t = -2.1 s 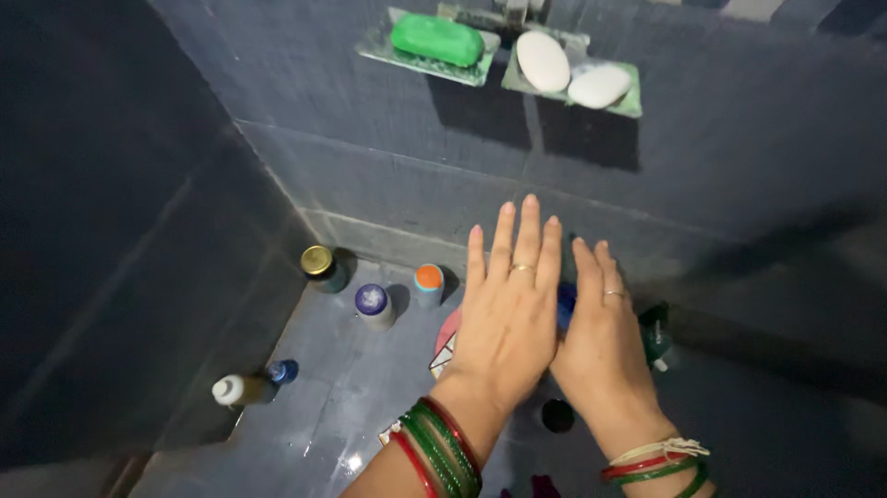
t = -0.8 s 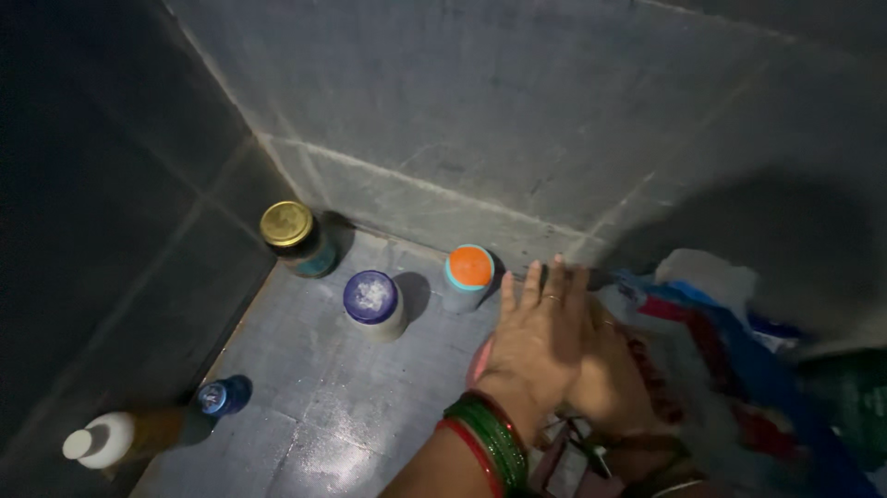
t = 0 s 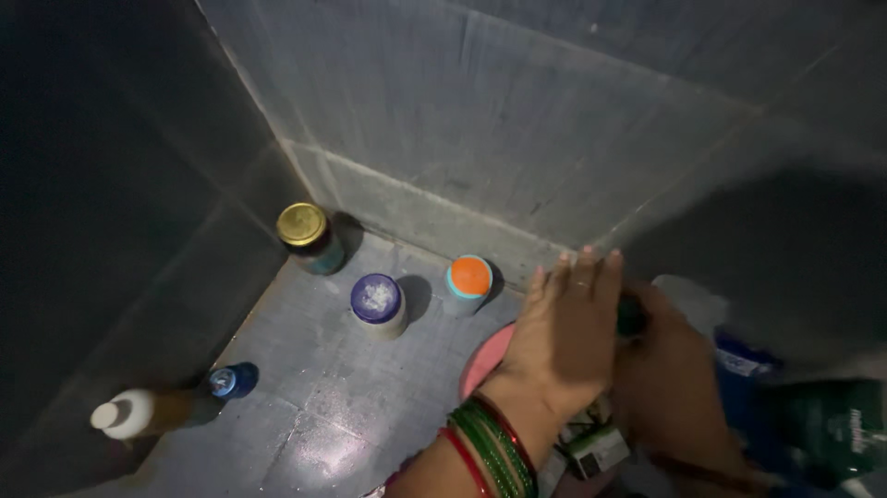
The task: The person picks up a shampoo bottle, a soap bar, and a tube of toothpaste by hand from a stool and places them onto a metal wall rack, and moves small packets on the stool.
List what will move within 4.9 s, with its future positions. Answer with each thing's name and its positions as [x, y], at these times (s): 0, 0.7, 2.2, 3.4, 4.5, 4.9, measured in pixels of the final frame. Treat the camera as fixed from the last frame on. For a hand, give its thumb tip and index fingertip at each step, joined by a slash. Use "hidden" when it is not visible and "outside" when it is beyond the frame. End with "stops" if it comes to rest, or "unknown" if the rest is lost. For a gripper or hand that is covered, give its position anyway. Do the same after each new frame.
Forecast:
white Himalaya baby shampoo bottle with green cap: [628, 322] [762, 294] hidden hidden hidden hidden
left hand: [600, 328]/[609, 246] [721, 339]/[717, 231] unknown
right hand: [603, 325]/[621, 287] [734, 286]/[788, 272] unknown

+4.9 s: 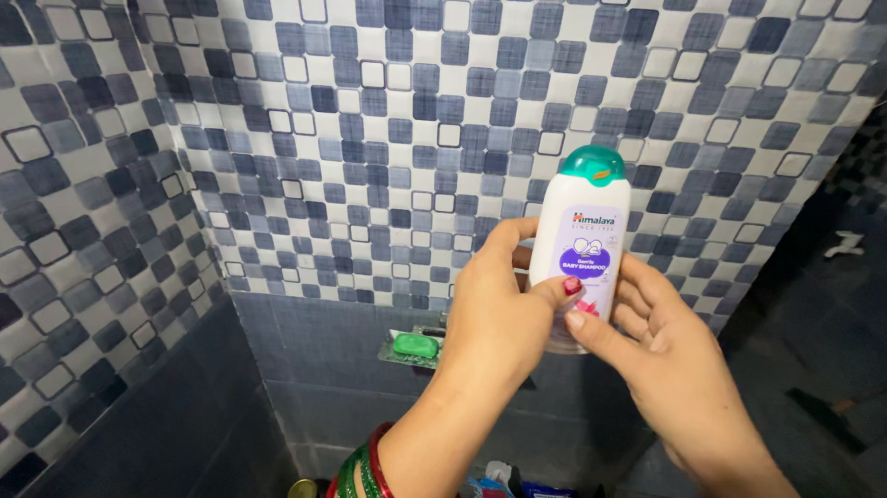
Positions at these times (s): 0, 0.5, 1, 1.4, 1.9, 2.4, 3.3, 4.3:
white Himalaya baby shampoo bottle with green cap: [581, 250] [600, 263] [590, 274] [560, 257] [557, 216] [535, 189] [477, 50] outside
left hand: [573, 281]/[549, 229] [585, 296]/[577, 254] [596, 300]/[561, 260] [569, 287]/[540, 242] [563, 261]/[548, 220] [532, 225]/[515, 210] [449, 61]/[425, 30] outside
right hand: [580, 320]/[597, 260] [567, 343]/[592, 269] [605, 319]/[571, 278] [571, 316]/[541, 268] [549, 285]/[539, 250] [516, 275]/[527, 218] [461, 121]/[461, 104] outside

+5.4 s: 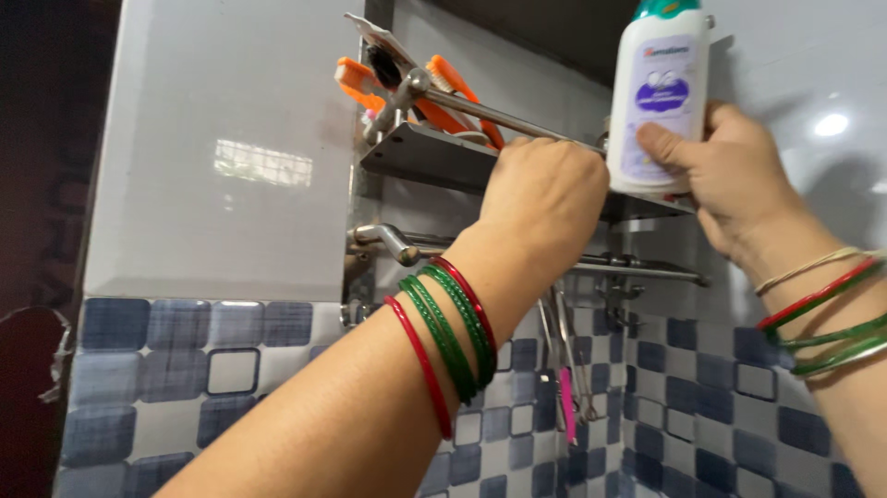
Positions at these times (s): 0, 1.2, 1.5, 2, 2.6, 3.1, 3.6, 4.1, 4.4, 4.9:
white Himalaya baby shampoo bottle with green cap: [660, 91] [589, 128] [583, 121] [602, 120] [583, 123] stops
left hand: [575, 188]/[573, 195] [573, 192]/[571, 194] [581, 185]/[584, 181] [580, 152]/[578, 157] [565, 166]/[554, 166] [565, 163]/[554, 165] [567, 172]/[560, 172] [619, 138]/[564, 107] [580, 140]/[532, 79] [576, 139]/[556, 110]
right hand: [646, 126]/[649, 113] [586, 148]/[601, 150] [587, 151]/[587, 149] [586, 136]/[586, 150] [577, 146]/[571, 164] [572, 150]/[582, 151] [594, 151]/[587, 163] [588, 143]/[587, 150] [592, 147]/[605, 130] [606, 151]/[616, 129]

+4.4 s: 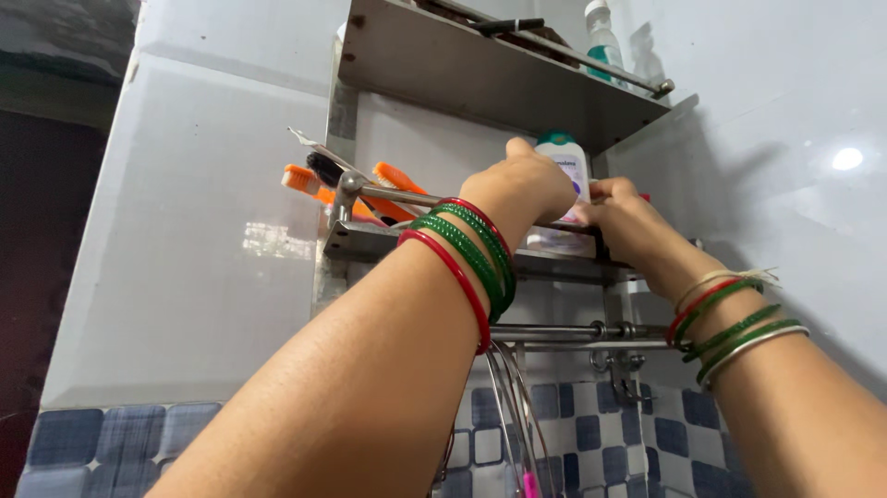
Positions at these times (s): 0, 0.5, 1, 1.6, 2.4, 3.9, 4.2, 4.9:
white Himalaya baby shampoo bottle with green cap: [567, 191] [570, 186] [586, 189] [587, 185] [571, 180] [560, 168] [565, 171] [577, 176]
left hand: [557, 205]/[505, 153] [556, 204]/[535, 177] [546, 211]/[545, 221] [571, 205]/[567, 204] [576, 193]/[560, 194] [559, 192]/[544, 187] [564, 194]/[540, 176] [602, 205]/[553, 160]
right hand: [575, 209]/[591, 190] [589, 212]/[600, 189] [591, 214]/[601, 211] [568, 211]/[606, 222] [566, 206]/[594, 210] [572, 201]/[584, 219] [577, 201]/[591, 235] [585, 212]/[609, 207]

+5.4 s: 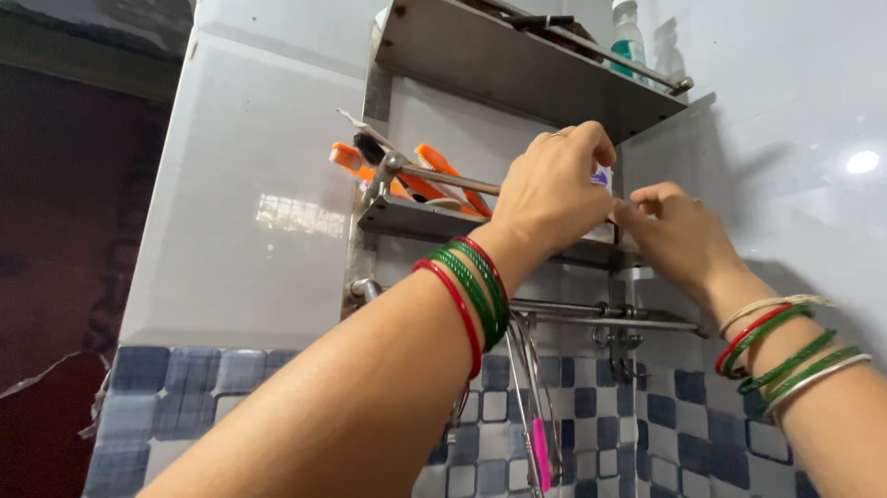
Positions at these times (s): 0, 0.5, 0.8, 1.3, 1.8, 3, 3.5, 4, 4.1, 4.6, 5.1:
left hand: [608, 196]/[604, 160] [645, 217]/[641, 158] [639, 259]/[630, 199] [658, 339]/[638, 261] outside/[723, 433] unknown
right hand: [615, 206]/[638, 205] [634, 242]/[646, 219] [633, 267]/[647, 236] [673, 342]/[685, 284] outside/[796, 461] unknown

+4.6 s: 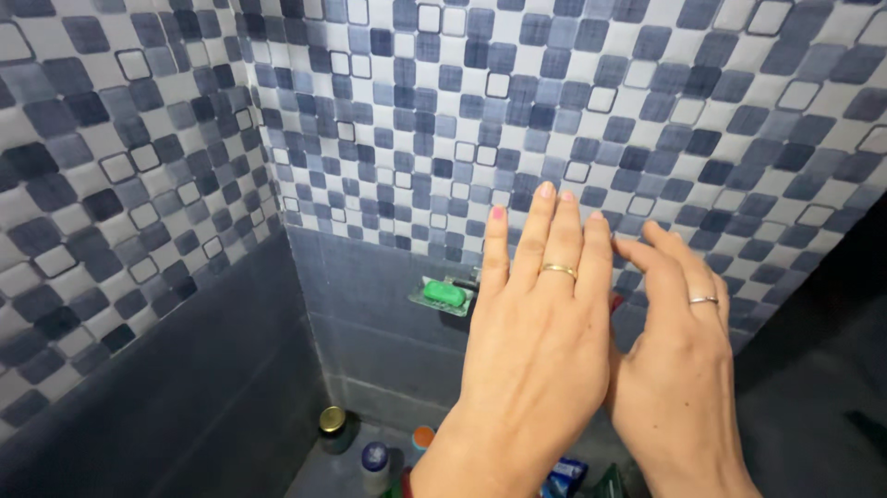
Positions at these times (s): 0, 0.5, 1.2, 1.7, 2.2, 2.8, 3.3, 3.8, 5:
left hand: [600, 292]/[589, 214] [579, 341]/[555, 249] [583, 401]/[584, 318] [615, 418]/[615, 341] [631, 419]/[625, 350] [610, 446]/[597, 373] [554, 468]/[544, 419] outside/[520, 448] outside/[483, 495]
right hand: [598, 310]/[629, 241] [581, 353]/[625, 276] [618, 429]/[634, 371] [645, 427]/[662, 376] [646, 426]/[661, 376] [613, 445]/[653, 382] [567, 481]/[586, 435] outside/[549, 464] outside

